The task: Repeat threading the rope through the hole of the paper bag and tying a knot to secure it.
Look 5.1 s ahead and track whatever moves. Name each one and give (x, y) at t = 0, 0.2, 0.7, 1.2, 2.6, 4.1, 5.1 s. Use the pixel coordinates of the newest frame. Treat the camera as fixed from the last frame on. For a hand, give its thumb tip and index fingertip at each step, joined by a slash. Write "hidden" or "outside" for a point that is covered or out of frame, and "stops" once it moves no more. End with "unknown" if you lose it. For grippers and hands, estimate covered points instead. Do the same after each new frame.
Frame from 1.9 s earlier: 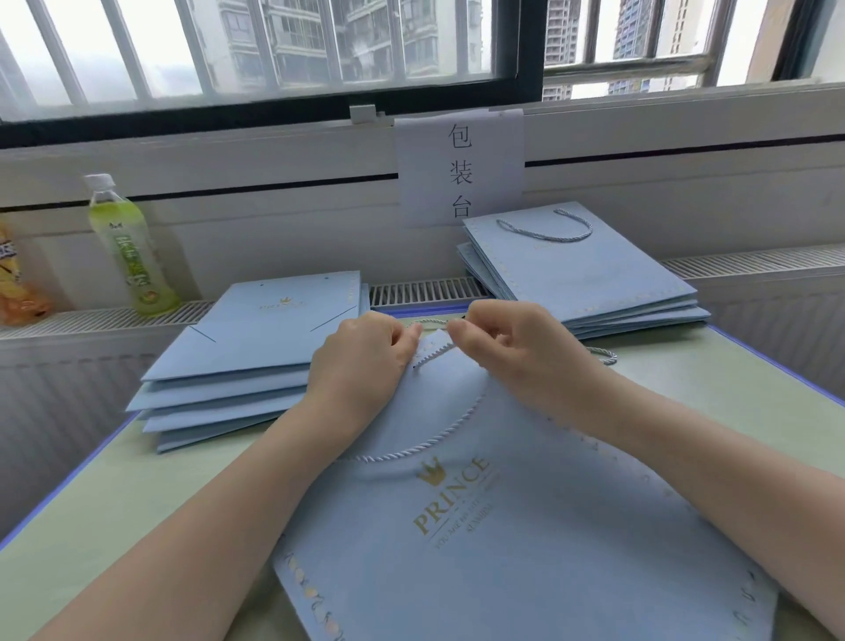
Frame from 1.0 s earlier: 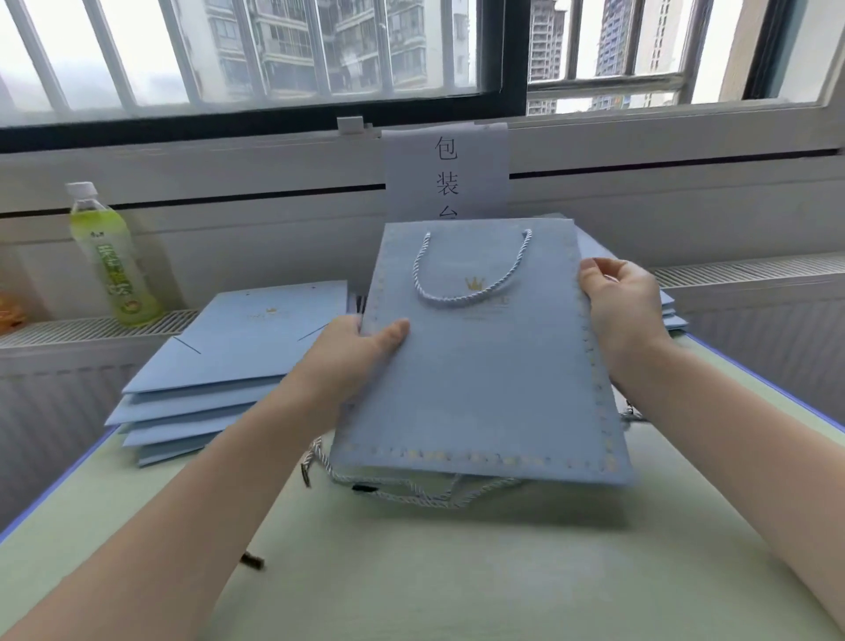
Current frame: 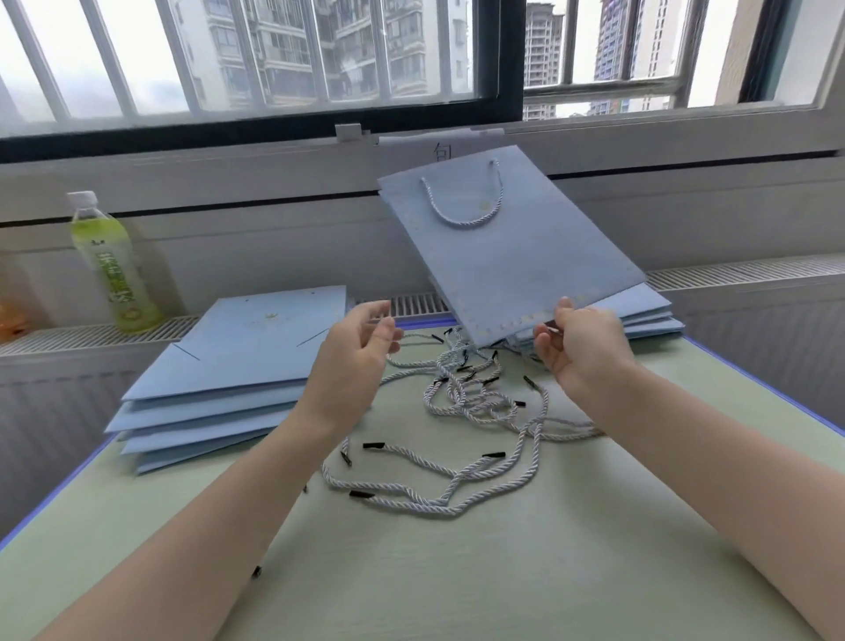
light blue paper bag: (508, 244) (557, 262) (556, 275) stops
light blue paper bag: (242, 341) (242, 341) (242, 341) (249, 344) (445, 418) (529, 538) (524, 554)
twisted silver rope: (469, 223) (520, 244) (518, 264) stops
twisted silver rope: (456, 394) (456, 394) (456, 394) (450, 394) (588, 392) (457, 370) (453, 380)
left hand: (385, 317)/(394, 301) (397, 349)/(421, 347) (359, 344)/(377, 322) (355, 357)/(315, 362) (335, 316)/(303, 306) (438, 374)/(429, 371) (429, 356)/(417, 396)
right hand: (555, 305)/(553, 307) (598, 298)/(595, 305) (567, 294)/(568, 299) (438, 393)/(443, 390) (519, 353)/(519, 356) (436, 372)/(436, 369) (424, 381)/(418, 391)

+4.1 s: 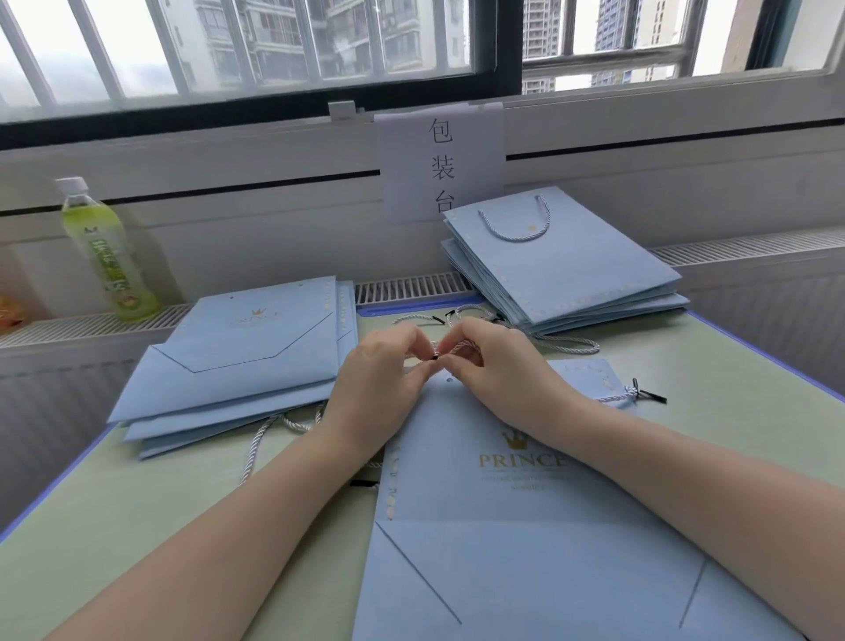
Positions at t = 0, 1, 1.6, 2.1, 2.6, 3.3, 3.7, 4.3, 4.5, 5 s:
light blue paper bag: (535, 515) (530, 531) (531, 532) (538, 540) (519, 502) (507, 508) (465, 492) (465, 496) (466, 500) (468, 523)
twisted silver rope: (459, 350) (456, 360) (446, 367) (446, 363) (424, 340) (424, 345) (441, 303) (441, 305) (435, 346) (444, 379)
left hand: (441, 355)/(432, 353) (431, 337)/(420, 377) (434, 334)/(422, 371) (426, 320)/(417, 381) (407, 294)/(371, 360) (400, 298)/(357, 348) (308, 314)/(304, 339) (432, 312)/(442, 337) (429, 346)/(439, 349) (439, 354)/(421, 357)
right hand: (439, 353)/(438, 350) (426, 361)/(420, 372) (426, 369)/(422, 359) (421, 375)/(431, 358) (436, 317)/(460, 332) (431, 322)/(461, 339) (537, 209)/(528, 261) (488, 265)/(480, 262) (484, 261)/(472, 250) (475, 273)/(462, 267)

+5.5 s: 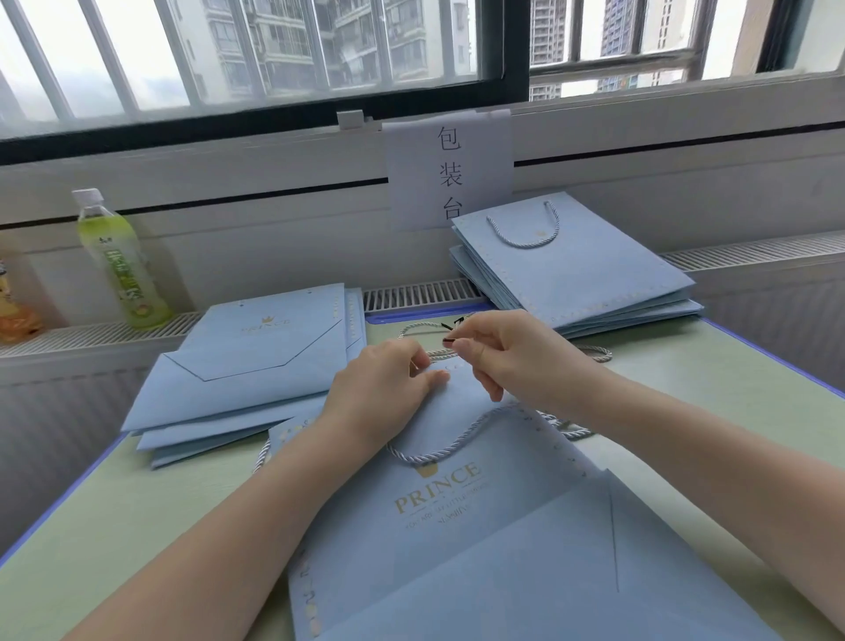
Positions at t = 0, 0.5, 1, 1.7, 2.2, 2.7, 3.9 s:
light blue paper bag: (475, 531) (489, 545) (489, 547) (479, 562) (493, 562) (498, 565) (454, 507)
twisted silver rope: (446, 451) (429, 463) (425, 460) (406, 464) (407, 469) (413, 467) (386, 448)
left hand: (446, 361)/(431, 363) (435, 376)/(436, 385) (437, 381)/(443, 391) (410, 346)/(414, 368) (440, 353)/(446, 385) (435, 368)/(443, 395) (388, 326)/(396, 336)
right hand: (453, 340)/(447, 354) (499, 396)/(467, 406) (460, 400)/(451, 396) (431, 382)/(434, 384) (433, 383)/(421, 364) (430, 385)/(425, 355) (395, 460)/(433, 438)

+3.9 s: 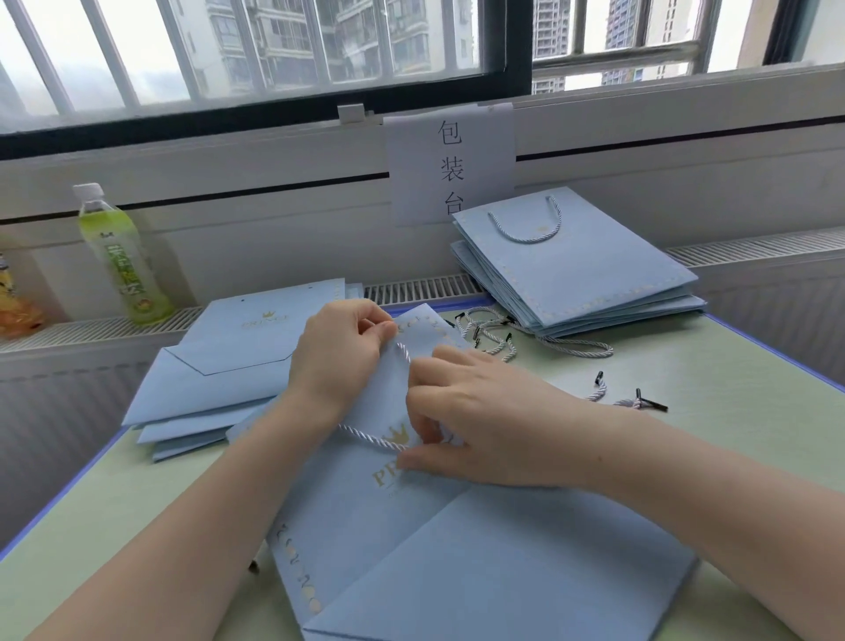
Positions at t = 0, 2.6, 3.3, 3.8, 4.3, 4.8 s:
light blue paper bag: (456, 502) (478, 416) (459, 487) (441, 483) (468, 504) (495, 514)
twisted silver rope: hidden hidden (568, 400) (564, 407) (550, 331) (466, 350)
left hand: (389, 321)/(397, 331) (318, 310)/(341, 296) (357, 310)/(352, 357) (341, 313)/(329, 363) (384, 321)/(374, 360) (464, 332)/(459, 356)
right hand: (396, 455)/(434, 433) (519, 305)/(512, 310) (550, 360)/(537, 371) (512, 387)/(540, 383) (513, 249)/(506, 250) (466, 306)/(450, 301)

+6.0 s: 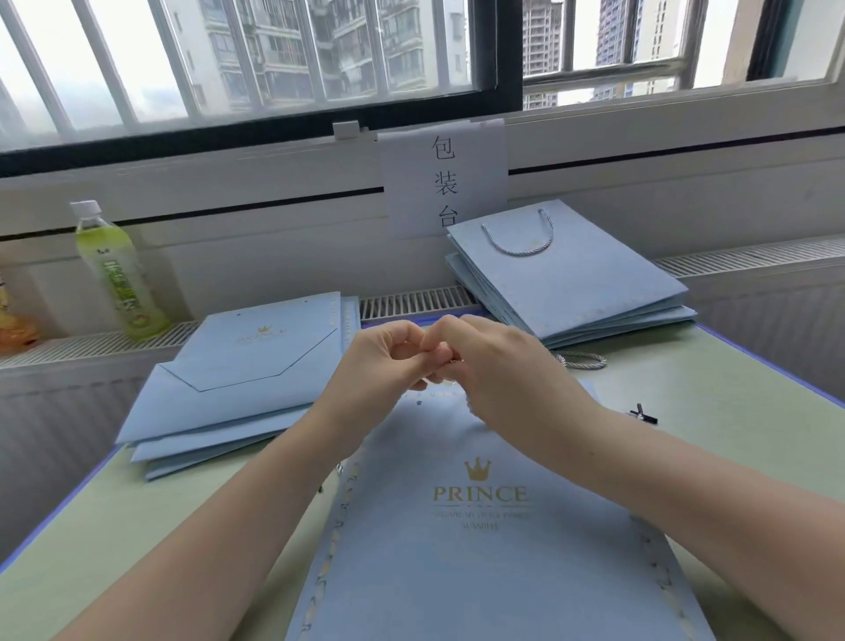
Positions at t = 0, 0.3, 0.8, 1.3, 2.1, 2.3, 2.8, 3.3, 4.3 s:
light blue paper bag: (488, 529) (488, 527) (498, 548) (533, 535) (535, 542) (537, 541) (540, 521) (540, 527) (532, 531)
twisted silver rope: (446, 363) (441, 375) (436, 387) (437, 386) (437, 384) (441, 389) (440, 358) (441, 366) (452, 353)
left hand: (451, 350)/(445, 358) (429, 366)/(412, 380) (430, 356)/(405, 392) (454, 378)/(429, 391) (431, 393)/(441, 397) (442, 386)/(445, 390) (438, 355)/(442, 354) (438, 368)/(447, 370) (431, 341)/(416, 364)
right hand: (458, 374)/(434, 356) (445, 362)/(438, 364) (432, 382)/(437, 375) (487, 351)/(449, 333) (464, 389)/(450, 383) (433, 387)/(430, 384) (480, 354)/(464, 355) (460, 362)/(451, 360) (434, 348)/(431, 359)

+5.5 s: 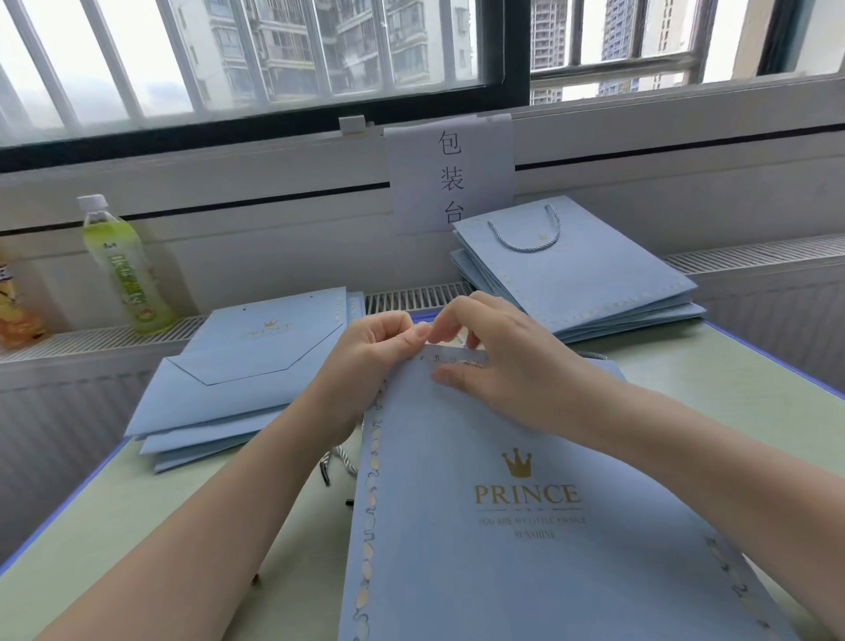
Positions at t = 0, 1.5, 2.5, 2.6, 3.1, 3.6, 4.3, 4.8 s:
light blue paper bag: (541, 526) (506, 515) (478, 526) (478, 526) (484, 534) stops
twisted silver rope: (462, 363) (426, 352) (428, 307) (440, 326) (462, 361) (449, 381) (476, 394) (467, 431)
left hand: (435, 328)/(416, 355) (358, 316)/(345, 355) (370, 271)/(368, 315) (379, 299)/(362, 348) (456, 374)/(433, 374) (446, 388)/(436, 374) (425, 339)/(408, 357) (428, 344)/(411, 360)
right hand: (430, 368)/(427, 344) (471, 331)/(446, 332) (499, 282)/(482, 284) (507, 287)/(486, 290) (476, 297)/(473, 303) (459, 321)/(463, 342) (504, 353)/(452, 338) (447, 385)/(439, 382)

